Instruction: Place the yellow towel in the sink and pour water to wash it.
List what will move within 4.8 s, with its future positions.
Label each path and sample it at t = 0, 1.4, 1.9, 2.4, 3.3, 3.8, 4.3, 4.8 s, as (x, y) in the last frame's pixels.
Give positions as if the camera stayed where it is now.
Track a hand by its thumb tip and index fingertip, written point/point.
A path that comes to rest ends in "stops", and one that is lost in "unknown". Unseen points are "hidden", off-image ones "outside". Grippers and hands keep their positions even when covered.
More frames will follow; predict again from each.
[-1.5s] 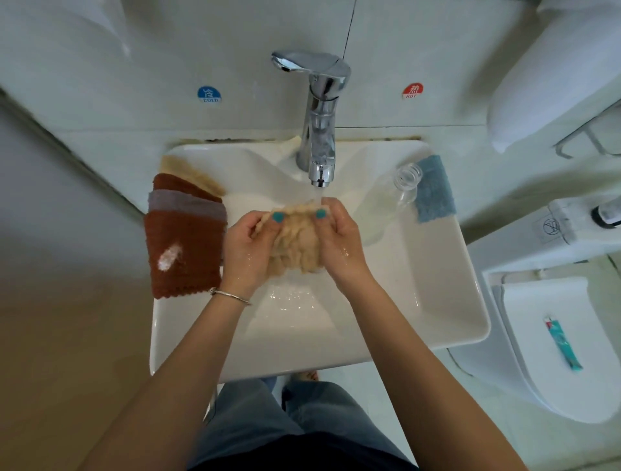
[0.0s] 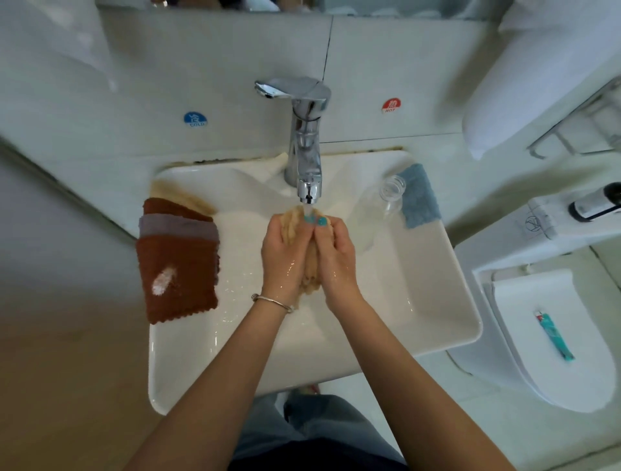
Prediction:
wet yellow towel: (310, 251) (297, 252) (303, 214) (297, 227) (286, 250) (292, 254) (305, 238) (301, 250)
left hand: (315, 214)/(305, 225) (302, 214)/(297, 223) (294, 212)/(307, 223) (310, 201)/(311, 230) (275, 230)/(277, 233) (277, 209)/(285, 222) (292, 205)/(286, 193) (303, 222)/(279, 236)
right hand: (317, 221)/(311, 226) (308, 225)/(311, 237) (303, 216)/(303, 224) (321, 208)/(315, 232) (293, 226)/(293, 227) (294, 220)/(301, 219) (314, 226)/(312, 228) (309, 223)/(314, 226)

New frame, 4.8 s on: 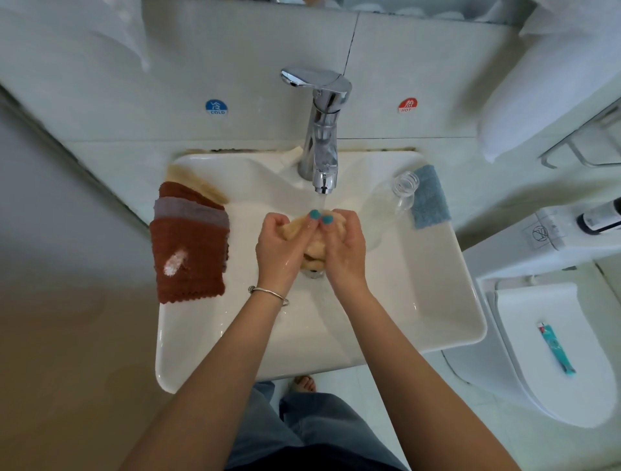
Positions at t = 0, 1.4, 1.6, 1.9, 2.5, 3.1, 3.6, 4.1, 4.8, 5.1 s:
wet yellow towel: (311, 241) (322, 235) (322, 247) (328, 238) (322, 232) (336, 232) (332, 242) (336, 242) (333, 251) (332, 255)
left hand: (316, 213)/(291, 226) (324, 220)/(309, 215) (322, 219)/(308, 217) (320, 210)/(316, 202) (320, 208)/(310, 207) (332, 201)/(323, 223) (326, 210)/(327, 224) (331, 210)/(325, 231) (296, 187)/(310, 211) (336, 192)/(338, 217)
right hand: (322, 214)/(326, 218) (331, 229)/(343, 219) (334, 233)/(343, 223) (341, 220)/(342, 211) (334, 209)/(331, 206) (342, 210)/(338, 216) (342, 218)/(338, 221) (349, 218)/(345, 222) (315, 201)/(313, 211) (345, 205)/(338, 225)

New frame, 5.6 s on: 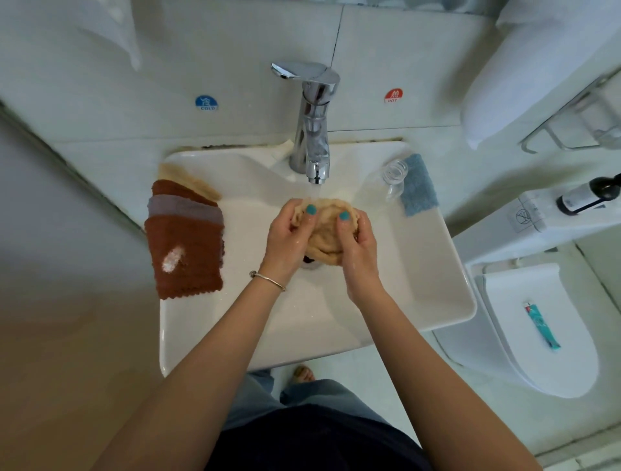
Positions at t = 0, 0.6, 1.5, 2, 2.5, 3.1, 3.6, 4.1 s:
wet yellow towel: (325, 231) (326, 226) (321, 233) (310, 236) (312, 215) (313, 212) (311, 227) (309, 242)
left hand: (315, 208)/(315, 213) (317, 206)/(311, 203) (308, 215)/(305, 207) (298, 215)/(295, 210) (308, 192)/(305, 195) (294, 193)/(304, 207) (298, 201)/(308, 202) (295, 190)/(301, 214)
right hand: (338, 214)/(333, 212) (338, 208)/(336, 206) (335, 215)/(333, 211) (324, 217)/(322, 214) (315, 200)/(315, 198) (315, 197)/(313, 198) (309, 202)/(308, 204) (309, 191)/(309, 213)

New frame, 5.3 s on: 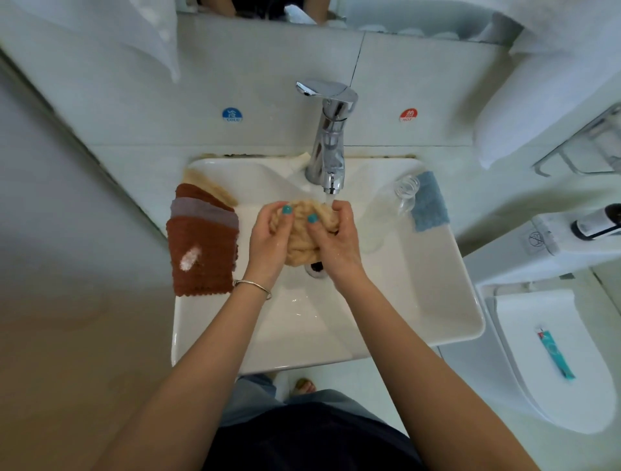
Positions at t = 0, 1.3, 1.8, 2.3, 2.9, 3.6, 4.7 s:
wet yellow towel: (303, 233) (317, 236) (322, 231) (324, 232) (327, 233) (309, 234) hidden
left hand: (290, 210)/(290, 205) (311, 221)/(305, 210) (315, 204)/(314, 211) (313, 194)/(322, 222) (325, 217)/(303, 223) (314, 228)/(300, 226) (323, 210)/(324, 219)
right hand: (312, 220)/(324, 210) (329, 218)/(327, 217) (324, 204)/(323, 220) (328, 208)/(326, 224) (338, 224)/(341, 217) (306, 231)/(332, 207) (321, 216)/(317, 221)

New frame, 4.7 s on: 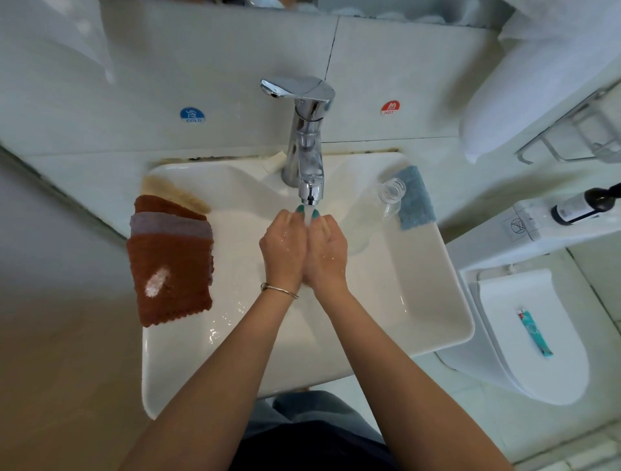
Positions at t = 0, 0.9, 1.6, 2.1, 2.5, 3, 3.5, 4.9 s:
wet yellow towel: hidden (305, 259) (295, 253) (294, 244) (305, 224) (304, 233) (303, 242) (292, 245)
left hand: (303, 219)/(304, 227) (300, 221)/(296, 238) (293, 235)/(278, 227) (288, 226)/(288, 227) (306, 221)/(301, 229) (296, 215)/(301, 237) (297, 214)/(300, 222) (291, 221)/(284, 215)
right hand: (301, 226)/(297, 230) (317, 242)/(321, 235) (302, 235)/(308, 226) (294, 234)/(302, 226) (299, 227)/(301, 231) (304, 231)/(306, 244) (301, 245)/(310, 234) (291, 221)/(295, 223)

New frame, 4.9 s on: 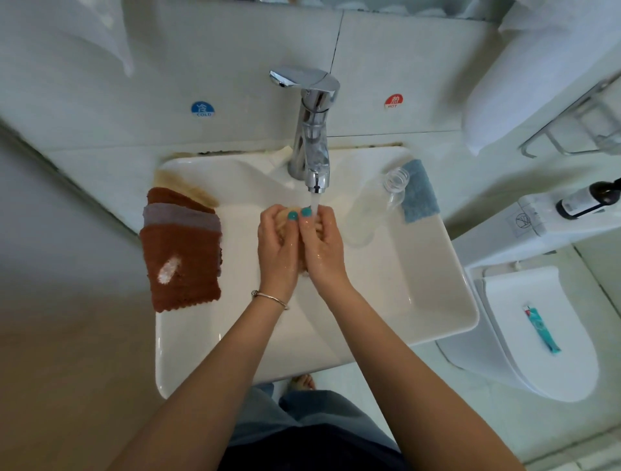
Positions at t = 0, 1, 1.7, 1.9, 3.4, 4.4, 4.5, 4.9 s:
wet yellow towel: (299, 233) (304, 242) (322, 236) (289, 246) hidden (290, 210) (288, 212) (283, 254)
left hand: (297, 209)/(291, 204) (298, 205)/(304, 217) (324, 213)/(317, 211) (273, 202)/(286, 216) (300, 201)/(310, 218) (282, 167)/(273, 181) (275, 167)/(271, 184) (263, 219)/(270, 226)
right hand: (297, 210)/(301, 213) (306, 211)/(312, 224) (330, 219)/(334, 207) (295, 227)/(297, 233) (302, 225)/(303, 228) (286, 148)/(294, 85) (294, 163)/(313, 108) (273, 229)/(281, 212)

